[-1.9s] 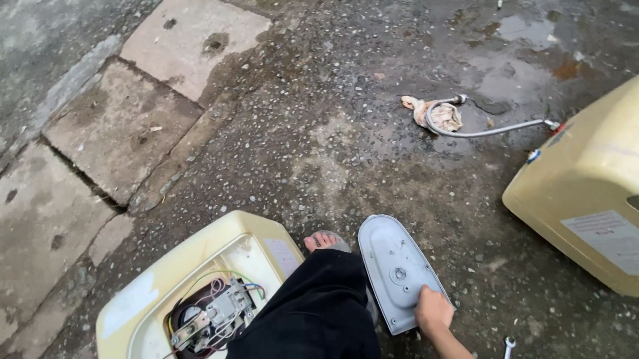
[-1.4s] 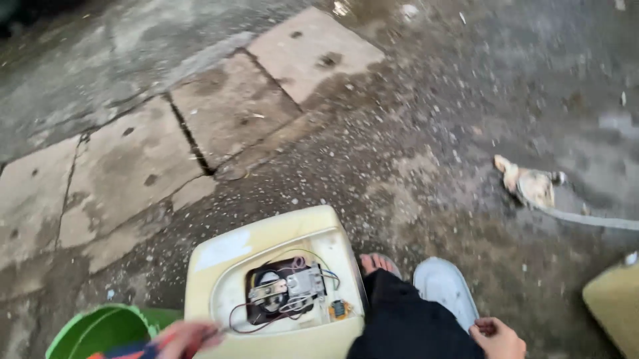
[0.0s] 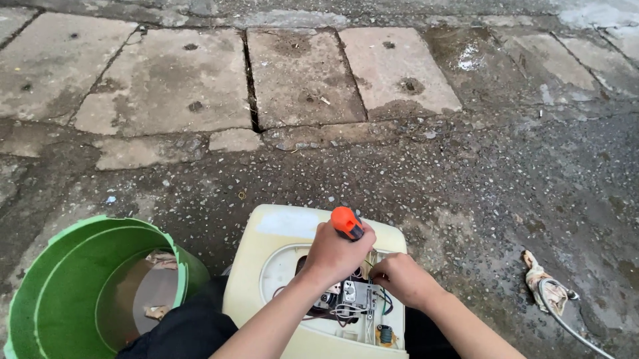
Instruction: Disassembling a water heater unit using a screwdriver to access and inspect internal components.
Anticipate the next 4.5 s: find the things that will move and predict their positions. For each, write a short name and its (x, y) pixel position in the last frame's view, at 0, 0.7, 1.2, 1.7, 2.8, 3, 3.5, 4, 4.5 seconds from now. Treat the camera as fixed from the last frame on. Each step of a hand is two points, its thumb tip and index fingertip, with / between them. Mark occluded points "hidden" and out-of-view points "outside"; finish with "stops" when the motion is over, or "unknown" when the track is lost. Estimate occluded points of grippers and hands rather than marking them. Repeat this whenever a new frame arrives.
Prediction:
orange and black screwdriver: (348, 225) (354, 234) (360, 239) (362, 244) (373, 250) (381, 250) (402, 256) (399, 257) (409, 260)
left hand: (366, 233)/(360, 248) (363, 250)/(356, 262) (369, 257)/(363, 266) (373, 257)/(364, 265) (380, 266)/(373, 272) (381, 269)/(376, 270) (408, 283)/(383, 263) (403, 283)/(393, 254) (413, 291)/(406, 255)
right hand: (383, 284)/(373, 282) (380, 283)/(376, 283) (383, 284)/(378, 280) (374, 282)/(377, 281) (385, 283)/(380, 275) (413, 271)/(387, 219) (393, 259)/(414, 255) (398, 268)/(405, 239) (406, 256)/(419, 237)

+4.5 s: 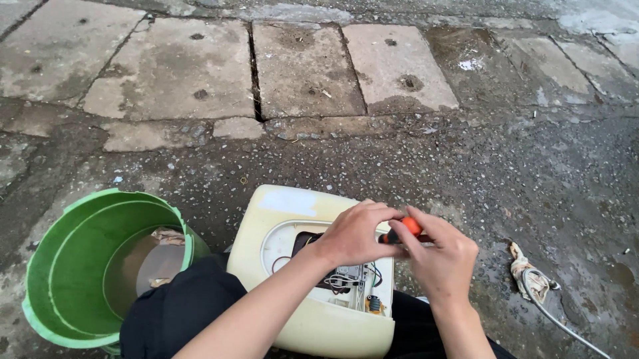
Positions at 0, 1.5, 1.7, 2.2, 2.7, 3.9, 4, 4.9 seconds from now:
orange and black screwdriver: (402, 229) (395, 226) (397, 226) (405, 229) (393, 228) (390, 219) (390, 221) (395, 227)
left hand: (406, 257)/(400, 226) (389, 243)/(392, 220) (393, 250)/(399, 214) (397, 256)/(401, 206) (400, 253)/(402, 217) (384, 239)/(390, 204) (389, 245)/(394, 208) (389, 243)/(390, 226)
right hand: (400, 225)/(412, 207) (397, 244)/(399, 211) (395, 238)/(407, 218) (393, 237)/(407, 217) (388, 234)/(400, 218) (392, 233)/(393, 200) (384, 230)/(393, 204) (381, 226)/(404, 225)

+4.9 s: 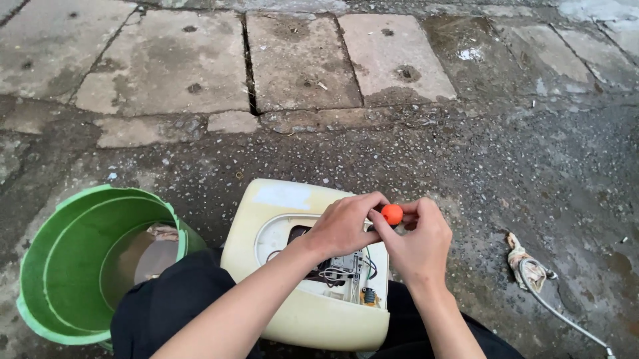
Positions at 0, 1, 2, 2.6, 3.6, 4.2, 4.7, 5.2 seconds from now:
orange and black screwdriver: (389, 216) (386, 228) (392, 234) (388, 232) (381, 222) (386, 221) stops
left hand: (383, 233)/(384, 215) (383, 242)/(385, 227) (389, 255)/(398, 226) (381, 248)/(387, 232) (373, 240)/(389, 214) (387, 236)/(388, 214) (381, 228)/(387, 205) (384, 230)/(390, 206)
right hand: (375, 216)/(398, 214) (382, 234)/(383, 214) (377, 235)/(397, 227) (373, 230)/(379, 202) (376, 231)/(377, 208) (377, 225)/(390, 206) stops

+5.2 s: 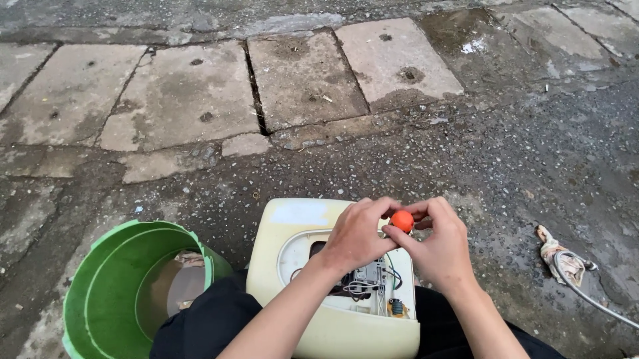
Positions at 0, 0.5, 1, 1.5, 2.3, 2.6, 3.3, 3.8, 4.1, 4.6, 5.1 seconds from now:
orange and black screwdriver: (400, 222) (398, 223) (397, 226) (396, 222) (371, 217) (366, 214) (343, 217) (343, 221) stops
left hand: (398, 235)/(402, 209) (391, 238)/(393, 222) (398, 239)/(397, 225) (396, 233)/(394, 224) (385, 232)/(370, 228) (377, 231)/(371, 236) (361, 229)/(359, 229) stops
right hand: (390, 230)/(405, 209) (390, 230)/(403, 212) (388, 228)/(400, 212) (391, 229)/(392, 205) (409, 247)/(404, 244) (400, 271)/(395, 272) (394, 282)/(398, 292) (390, 280)/(387, 282) (385, 281)/(382, 275) (394, 273)/(386, 282) (385, 271)/(391, 284)

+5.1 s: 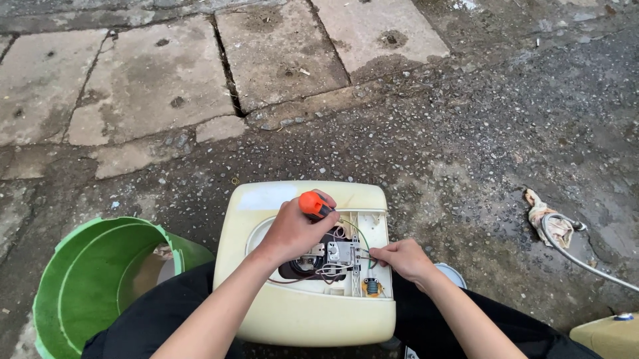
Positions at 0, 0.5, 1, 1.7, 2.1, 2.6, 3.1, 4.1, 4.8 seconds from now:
orange and black screwdriver: (316, 207) (316, 207) (316, 209) (317, 210) (316, 206) (314, 208) (315, 207) (294, 210) (271, 193)
left hand: (331, 216)/(332, 209) (331, 216)/(332, 208) (331, 216)/(333, 210) (332, 216)/(334, 209) (332, 214)/(333, 209) (331, 220)/(329, 214) (332, 220)/(329, 215) (318, 221)/(318, 218) (293, 210)/(294, 211)
right hand: (371, 251)/(378, 264) (376, 256)/(371, 248) (375, 256)/(364, 251) (379, 259)/(370, 254) (375, 258)/(374, 254) (382, 253)/(381, 252) (385, 286)/(380, 258) (384, 256)/(379, 254) outside/(466, 356)

